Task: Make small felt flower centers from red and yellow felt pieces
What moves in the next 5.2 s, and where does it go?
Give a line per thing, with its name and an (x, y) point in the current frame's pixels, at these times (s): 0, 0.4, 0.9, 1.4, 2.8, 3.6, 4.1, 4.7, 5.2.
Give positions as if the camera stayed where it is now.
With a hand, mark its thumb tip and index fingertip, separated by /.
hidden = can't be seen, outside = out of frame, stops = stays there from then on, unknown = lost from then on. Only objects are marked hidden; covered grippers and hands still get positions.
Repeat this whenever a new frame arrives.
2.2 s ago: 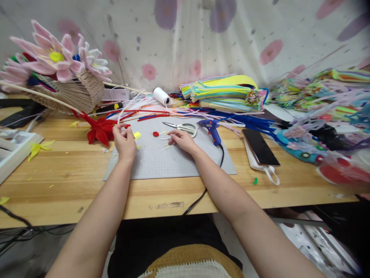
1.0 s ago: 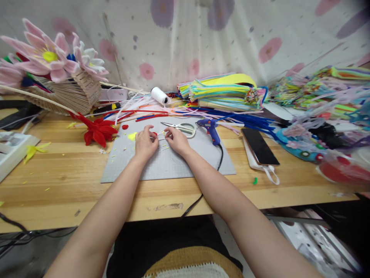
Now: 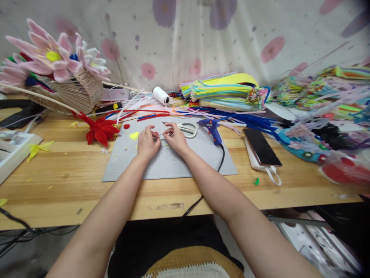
blue hot glue gun: (212, 127) (212, 127) (212, 127) (212, 127) (212, 127) (211, 127) (190, 132) (183, 137) (183, 136)
left hand: (158, 139)/(156, 128) (157, 140)/(156, 127) (154, 134)/(153, 127) (158, 136)/(157, 128) (163, 137)/(155, 131) (156, 139)/(148, 133) stops
right hand: (165, 135)/(165, 126) (182, 119)/(188, 115) (167, 131)/(172, 127) (168, 131)/(173, 127) (160, 133)/(167, 130) (208, 136)/(214, 134) (184, 136)/(187, 143) (176, 142)/(179, 144) (176, 142)/(180, 144)

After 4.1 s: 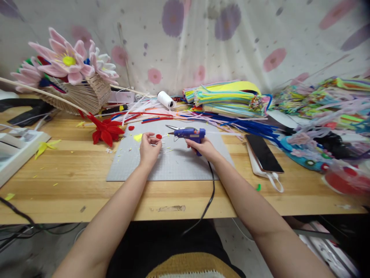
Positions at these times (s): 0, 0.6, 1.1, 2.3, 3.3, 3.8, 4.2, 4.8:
blue hot glue gun: (193, 136) (186, 140) (186, 139) (212, 128) stops
small yellow felt piece: (138, 137) (138, 137) (138, 137) (138, 137) (138, 137) (138, 137) (137, 138) (160, 137)
thin white stamen stem: (164, 137) (164, 137) (164, 138) (135, 130) (125, 129) (123, 128) (122, 128) (142, 137)
left hand: (161, 142)/(154, 136) (161, 142)/(154, 135) (161, 142)/(155, 135) (138, 132)/(126, 129) (127, 131)/(116, 131) (122, 132)/(111, 131) (121, 131)/(111, 131) (147, 136)/(138, 131)
right hand: (187, 139)/(190, 146) (179, 145)/(182, 147) (179, 145)/(183, 147) (207, 131)/(210, 133) (195, 143)/(201, 149) (144, 136)/(138, 133) (143, 136)/(137, 135) (164, 137)/(162, 130)

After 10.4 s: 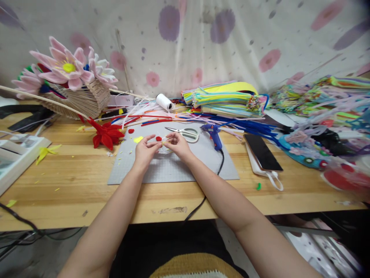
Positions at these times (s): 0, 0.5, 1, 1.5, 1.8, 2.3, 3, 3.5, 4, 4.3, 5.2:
left hand: (164, 143)/(156, 135) (164, 143)/(156, 136) (162, 142)/(152, 137) (163, 143)/(153, 138) (163, 142)/(151, 139) (162, 142)/(151, 141) (163, 142)/(157, 138) (164, 143)/(157, 137) (165, 144)/(151, 139) stops

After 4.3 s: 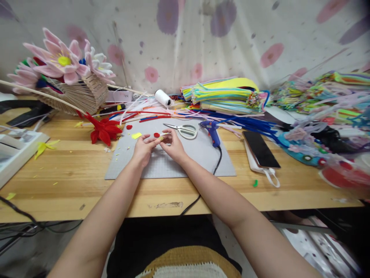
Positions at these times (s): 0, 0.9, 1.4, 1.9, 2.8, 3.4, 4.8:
right hand: (159, 143)/(163, 133) (160, 139)/(166, 132) (160, 139)/(166, 132) (157, 143)/(163, 134) (158, 141)/(165, 134) (158, 141)/(164, 135) (205, 130)/(208, 130)

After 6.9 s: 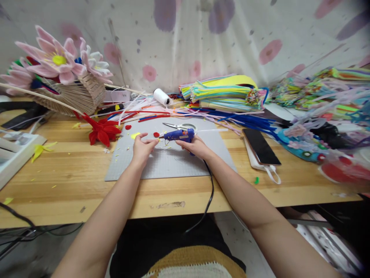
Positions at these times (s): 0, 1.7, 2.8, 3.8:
blue hot glue gun: (182, 135) (209, 124) stops
right hand: (176, 141)/(181, 146) (202, 128)/(211, 126) (157, 143)/(162, 134) (160, 147)/(162, 138)

